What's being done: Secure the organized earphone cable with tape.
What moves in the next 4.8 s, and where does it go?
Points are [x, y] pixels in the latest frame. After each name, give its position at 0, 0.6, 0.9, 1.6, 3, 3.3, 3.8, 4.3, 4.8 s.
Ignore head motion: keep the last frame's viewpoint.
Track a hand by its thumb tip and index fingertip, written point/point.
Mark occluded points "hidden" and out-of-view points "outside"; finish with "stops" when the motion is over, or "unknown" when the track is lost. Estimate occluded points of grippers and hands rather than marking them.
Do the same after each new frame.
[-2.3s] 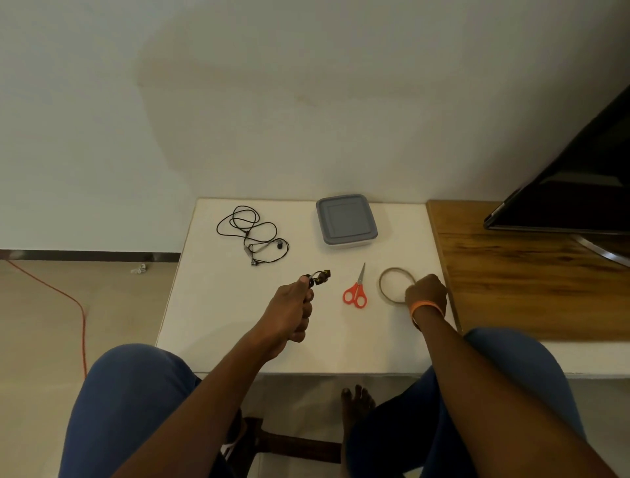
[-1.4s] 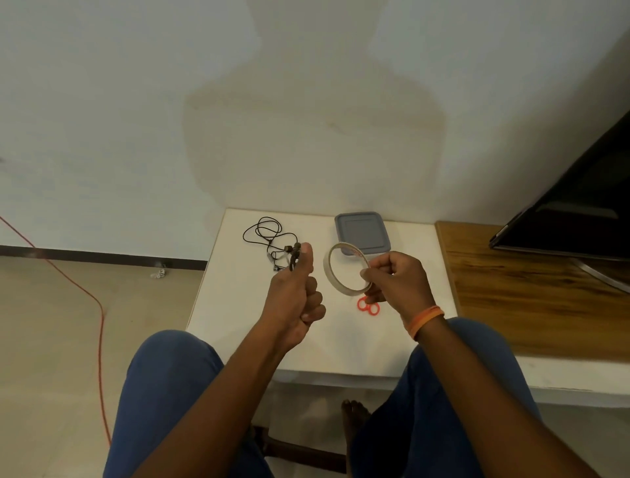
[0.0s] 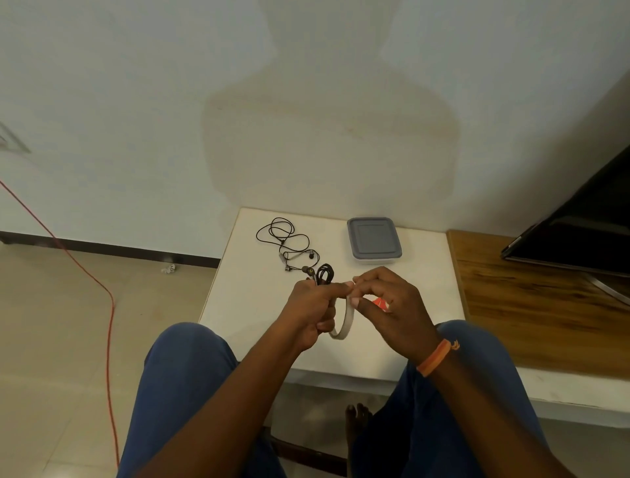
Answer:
coiled black earphone bundle: [322, 276] [338, 286] [335, 290] [315, 305] [315, 256] [320, 261] [311, 252] stops
roll of clear tape: [343, 315] [359, 303] [351, 306] [338, 314] [331, 290] [320, 285] [318, 286] [317, 286] [316, 281]
orange-handled scissors: [380, 302] [380, 302] [380, 302] [380, 302] [380, 302] [375, 307] [377, 299] [376, 297] [372, 314]
left hand: [349, 287]/[337, 296] [368, 298]/[359, 302] [357, 317]/[349, 318] [326, 339]/[323, 329] [331, 274]/[330, 272] [334, 275]/[333, 275] [325, 265]/[325, 265] stops
right hand: [352, 297]/[350, 295] [374, 282]/[375, 282] [377, 284]/[375, 284] [387, 284]/[385, 284] [346, 271]/[342, 264] [363, 293]/[377, 295] [375, 308]/[386, 298] [370, 300]/[381, 304] [358, 322]/[370, 320]

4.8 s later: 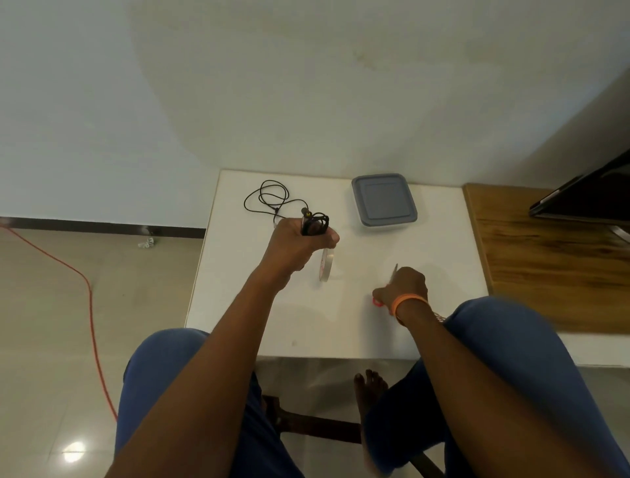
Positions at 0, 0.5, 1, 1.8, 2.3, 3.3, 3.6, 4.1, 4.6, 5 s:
roll of clear tape: [326, 263] [332, 262] [335, 264] [337, 266] [331, 262] [344, 267] [359, 261] [369, 266] [361, 266] [378, 262]
orange-handled scissors: [387, 289] [388, 276] [382, 253] [350, 276] [350, 273] [360, 271] [390, 266] [436, 274] [443, 263] [443, 263]
left hand: [332, 241]/[334, 239] [334, 238]/[336, 237] [334, 238]/[336, 237] [340, 239]/[342, 240] [337, 233]/[338, 235] [328, 225]/[329, 224] [327, 226]/[328, 225] [333, 230]/[334, 231] [335, 234]/[336, 235] [337, 235]/[337, 235]
right hand: [372, 300]/[385, 296] [374, 285]/[390, 292] [376, 265]/[388, 270] [335, 286]/[369, 289] [342, 277]/[364, 282] [347, 282]/[380, 288] [375, 280]/[403, 283] [417, 290]/[445, 291] [385, 286]/[378, 269] [394, 280]/[393, 273]

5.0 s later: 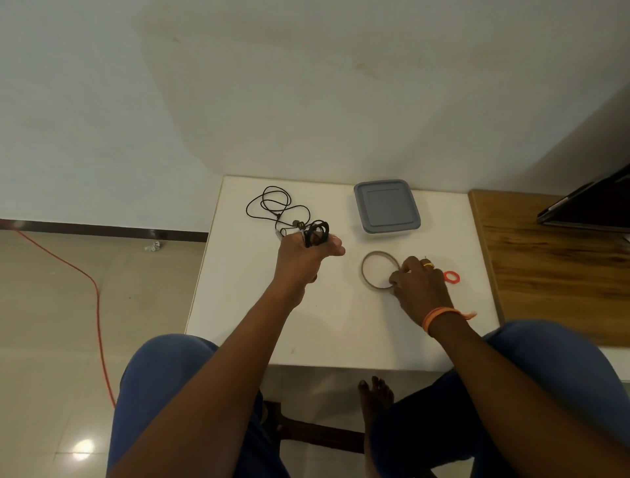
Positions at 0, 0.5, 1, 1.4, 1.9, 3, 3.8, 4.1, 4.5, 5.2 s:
coiled black earphone bundle: [315, 234] [325, 230] [316, 225] [306, 222] [304, 220] [318, 229] [315, 223] [315, 222] [304, 222] [322, 227]
piece of clear tape: hidden [357, 242] [344, 240] [347, 242] [349, 250] [341, 246] [344, 241] [340, 239] [334, 235] [339, 233]
left hand: [337, 243]/[336, 244] [349, 239]/[349, 241] [341, 231]/[339, 235] [328, 226]/[331, 228] [325, 225]/[328, 227] [335, 237]/[337, 239] [335, 227]/[337, 229] [331, 227]/[333, 230] [325, 227]/[328, 229] [342, 234]/[342, 234]
right hand: [397, 288]/[395, 281] [364, 240]/[355, 228] [345, 242]/[343, 236] [349, 232]/[346, 240] [353, 247]/[349, 248] [341, 245]/[346, 250] [343, 241]/[338, 252] [339, 246]/[346, 255] [339, 259]/[349, 251] [343, 238]/[340, 234]

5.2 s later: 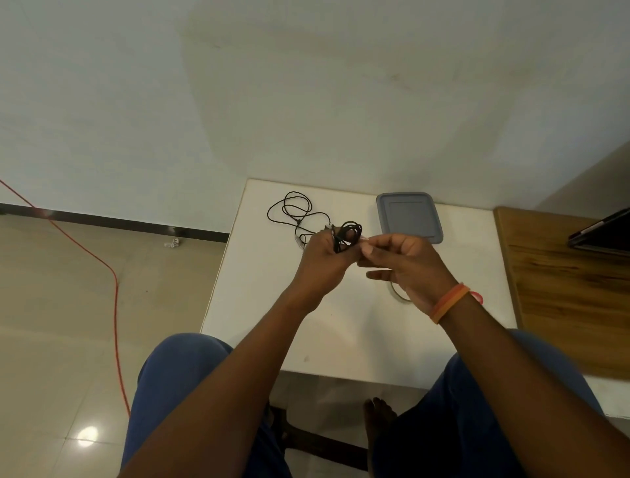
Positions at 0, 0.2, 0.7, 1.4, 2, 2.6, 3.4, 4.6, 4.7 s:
coiled black earphone bundle: [345, 237] [344, 234] [350, 237] [360, 262] [358, 257] [371, 257] [375, 259] [375, 233] [374, 234]
piece of clear tape: [362, 243] [365, 246] [374, 247] [344, 283] [361, 256] [386, 219] [382, 219] [370, 251] [368, 248]
left hand: [365, 245]/[365, 245] [364, 240]/[365, 245] [367, 242]/[371, 251] [341, 289]/[344, 286] [363, 280]/[356, 286] [377, 243]/[390, 264] [372, 253]/[379, 271] [357, 238]/[367, 245] [355, 241]/[367, 240]
right hand: [366, 249]/[363, 245] [370, 252]/[365, 248] [377, 246]/[369, 248] [346, 294]/[345, 289] [362, 264]/[356, 264] [387, 225]/[377, 229] [381, 225]/[375, 226] [371, 254]/[368, 251] [373, 253]/[370, 251]

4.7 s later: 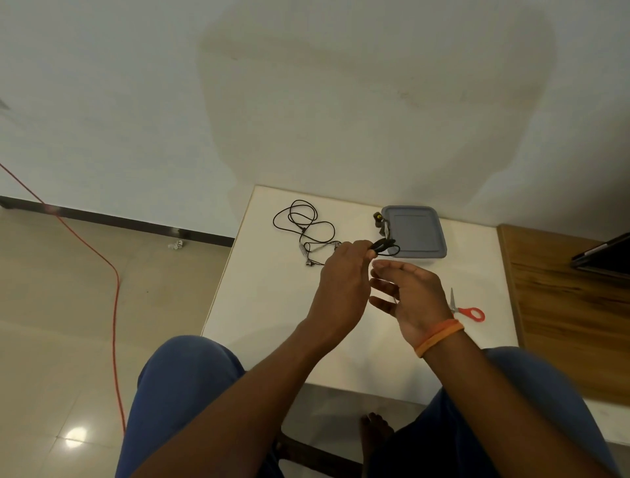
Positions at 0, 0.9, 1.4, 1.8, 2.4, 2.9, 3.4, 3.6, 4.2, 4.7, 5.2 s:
coiled black earphone bundle: [379, 246] [389, 266] [385, 284] [393, 286] [390, 270] [391, 279] [390, 275] [385, 275] [392, 271] [388, 270] [383, 264]
piece of clear tape: [373, 259] hidden hidden hidden [382, 275] [384, 277] [382, 272] [377, 271] [378, 270] [379, 269] [379, 263]
left hand: [360, 252]/[372, 252] [365, 279]/[375, 274] [373, 285]/[374, 283] [382, 287]/[378, 290] [375, 265]/[385, 280] [380, 272]/[389, 289] [380, 267]/[386, 288] [377, 265]/[381, 287] [379, 267]/[385, 285] [382, 265]/[384, 286] [387, 265]/[376, 250]
right hand: [377, 265]/[374, 262] [379, 270]/[375, 265] [384, 273]/[376, 279] [387, 265]/[380, 289] [411, 262]/[381, 290] [396, 269]/[386, 256] [400, 271]/[390, 259] [392, 279]/[384, 260] [389, 271]/[392, 253] [390, 272]/[386, 257] [394, 271]/[391, 250]

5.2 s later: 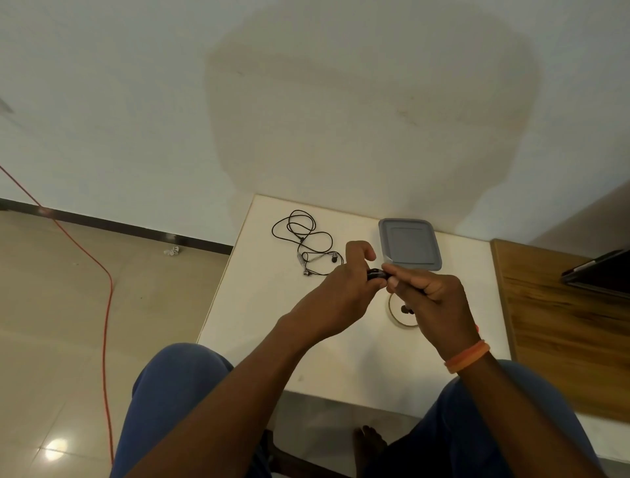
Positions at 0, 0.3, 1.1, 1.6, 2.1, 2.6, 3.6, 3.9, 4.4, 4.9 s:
coiled black earphone bundle: [380, 275] [390, 278] [397, 273] [384, 287] [384, 285] [384, 284] [378, 293] [378, 299] [362, 292] [373, 284]
piece of clear tape: [376, 274] hidden hidden hidden [378, 286] [384, 285] [378, 295] hidden hidden hidden
left hand: [384, 276]/[373, 261] [383, 279]/[387, 268] [377, 278]/[383, 270] [379, 286]/[383, 301] [370, 299]/[383, 302] [390, 297]/[381, 301] [377, 313]/[385, 304] [367, 319]/[375, 310] [367, 317]/[372, 306] [381, 295]/[378, 296]
right hand: [391, 282]/[388, 262] [395, 281]/[390, 263] [394, 277]/[392, 264] [388, 284]/[377, 275] [392, 282]/[382, 273] [395, 281]/[385, 271] [387, 292]/[375, 280] [379, 305]/[369, 288] [379, 293]/[368, 287] [381, 279]/[374, 273]

